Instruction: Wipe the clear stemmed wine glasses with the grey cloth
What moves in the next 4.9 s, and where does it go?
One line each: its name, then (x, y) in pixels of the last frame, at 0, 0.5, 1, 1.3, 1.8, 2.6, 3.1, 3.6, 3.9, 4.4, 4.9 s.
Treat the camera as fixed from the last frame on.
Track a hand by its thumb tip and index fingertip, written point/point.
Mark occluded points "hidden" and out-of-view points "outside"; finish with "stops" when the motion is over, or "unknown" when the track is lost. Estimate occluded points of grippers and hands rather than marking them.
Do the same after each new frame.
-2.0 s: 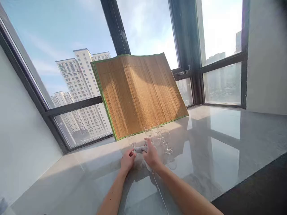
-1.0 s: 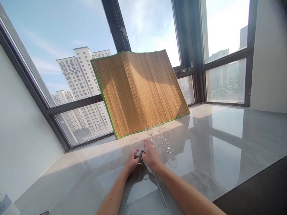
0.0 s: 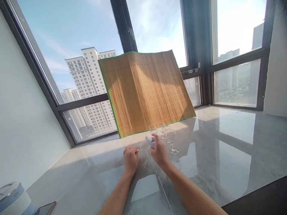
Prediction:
grey cloth: (151, 142) (151, 147) (150, 150) (150, 142) (151, 149) (171, 155) (196, 151) (197, 146) stops
clear stemmed wine glass: (143, 148) (143, 148) (144, 148) (141, 146) (144, 147) (150, 149) (158, 144) (158, 144) (158, 144) (161, 143) (159, 146)
right hand: (154, 147)/(151, 136) (152, 150)/(149, 139) (151, 148)/(149, 139) (152, 141)/(152, 134) (150, 151)/(147, 138) (172, 158)/(167, 143) (201, 140)/(198, 131) (203, 140)/(205, 131) (201, 140)/(202, 131) (203, 139)/(203, 130) (204, 140)/(204, 131)

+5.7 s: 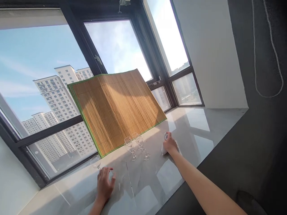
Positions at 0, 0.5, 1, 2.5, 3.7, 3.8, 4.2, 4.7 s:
clear stemmed wine glass: (97, 165) (93, 173) stops
clear stemmed wine glass: (130, 148) (131, 149) (97, 166) stops
clear stemmed wine glass: (143, 148) (143, 148) (143, 148) (143, 151) (90, 182) stops
left hand: (116, 173)/(116, 169) (139, 167)/(139, 159) (111, 187)/(110, 180) (150, 165)/(148, 154) (106, 195)/(104, 185) (106, 194)/(103, 185) (121, 192)/(119, 185) (150, 156)/(146, 148)

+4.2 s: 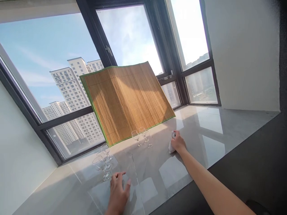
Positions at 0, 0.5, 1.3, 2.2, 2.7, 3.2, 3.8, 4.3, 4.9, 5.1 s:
clear stemmed wine glass: (146, 137) (146, 137) (114, 149) stops
clear stemmed wine glass: (136, 137) (136, 137) (136, 137) (137, 138) (124, 150) (115, 155) stops
clear stemmed wine glass: (143, 133) (143, 133) (143, 133) (143, 133) (143, 133) (143, 133) (143, 134) (131, 155) (109, 166) (109, 164)
left hand: (126, 180)/(125, 174) (156, 151)/(152, 144) (125, 158)/(122, 156) (143, 153)/(141, 146) (136, 163)/(134, 158) (128, 163)/(121, 160) (151, 147)/(148, 141) (140, 171)/(140, 163) (122, 177)/(121, 177) (117, 177)/(117, 182)

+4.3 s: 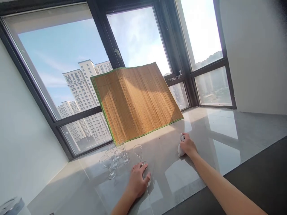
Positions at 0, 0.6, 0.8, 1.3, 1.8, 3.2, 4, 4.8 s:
grey cloth: (181, 148) (181, 148) (181, 148) (182, 149) (182, 148) (151, 139) (142, 149) (145, 154)
clear stemmed wine glass: (139, 154) (118, 163) (119, 162) (119, 162) (120, 159) (139, 154) (137, 156) (138, 157)
left hand: (149, 172)/(148, 163) (130, 175)/(130, 175) (125, 175)/(126, 180) (120, 196)/(120, 198) (126, 165)/(121, 161) (137, 160)/(138, 158) (134, 161)/(136, 163) (131, 163)/(134, 162)
right hand: (183, 142)/(182, 135) (183, 142)/(183, 135) (183, 142)/(183, 135) (183, 142)/(183, 135) (183, 142)/(183, 135) (149, 138)/(157, 132) (144, 152)/(143, 138) (146, 156)/(143, 143)

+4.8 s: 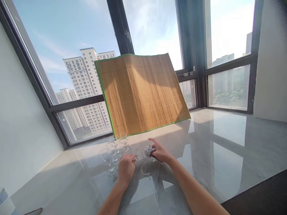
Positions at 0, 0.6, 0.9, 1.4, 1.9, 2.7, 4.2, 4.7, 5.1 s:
grey cloth: (149, 152) (148, 155) (152, 150) (143, 152) (149, 154) hidden (158, 142) (163, 140) (148, 143)
clear stemmed wine glass: (108, 159) (108, 159) (108, 159) (108, 159) (108, 159) (108, 159) (111, 156) (132, 152) (129, 151)
clear stemmed wine glass: (142, 155) (142, 156) (144, 155) (139, 156) (138, 149) (137, 149) (158, 134) stops
left hand: (133, 159)/(137, 159) (135, 161)/(138, 163) (137, 160)/(139, 164) (135, 163)/(137, 166) (137, 154)/(137, 162) (140, 158)/(143, 160) (119, 159)/(115, 158) (134, 157)/(133, 154) (133, 156)/(130, 152)
right hand: (151, 154)/(148, 140) (151, 157)/(146, 142) (151, 151)/(149, 140) (146, 154)/(142, 142) (148, 152)/(148, 141) unknown

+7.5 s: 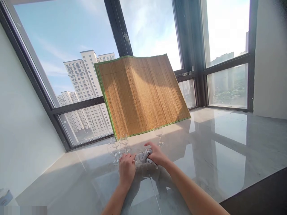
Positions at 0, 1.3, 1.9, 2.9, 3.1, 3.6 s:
grey cloth: (146, 156) (146, 154) (147, 162) (156, 150) hidden hidden
clear stemmed wine glass: (141, 157) (140, 150) (135, 152) (154, 138) stops
left hand: (132, 160)/(137, 154) (139, 155)/(139, 158) (139, 157)/(141, 154) (123, 154)/(122, 153) (123, 154)/(122, 152) (130, 154)/(125, 149)
right hand: (149, 157)/(145, 146) (149, 156)/(147, 141) (146, 164)/(142, 146) (156, 149)/(164, 137) unknown

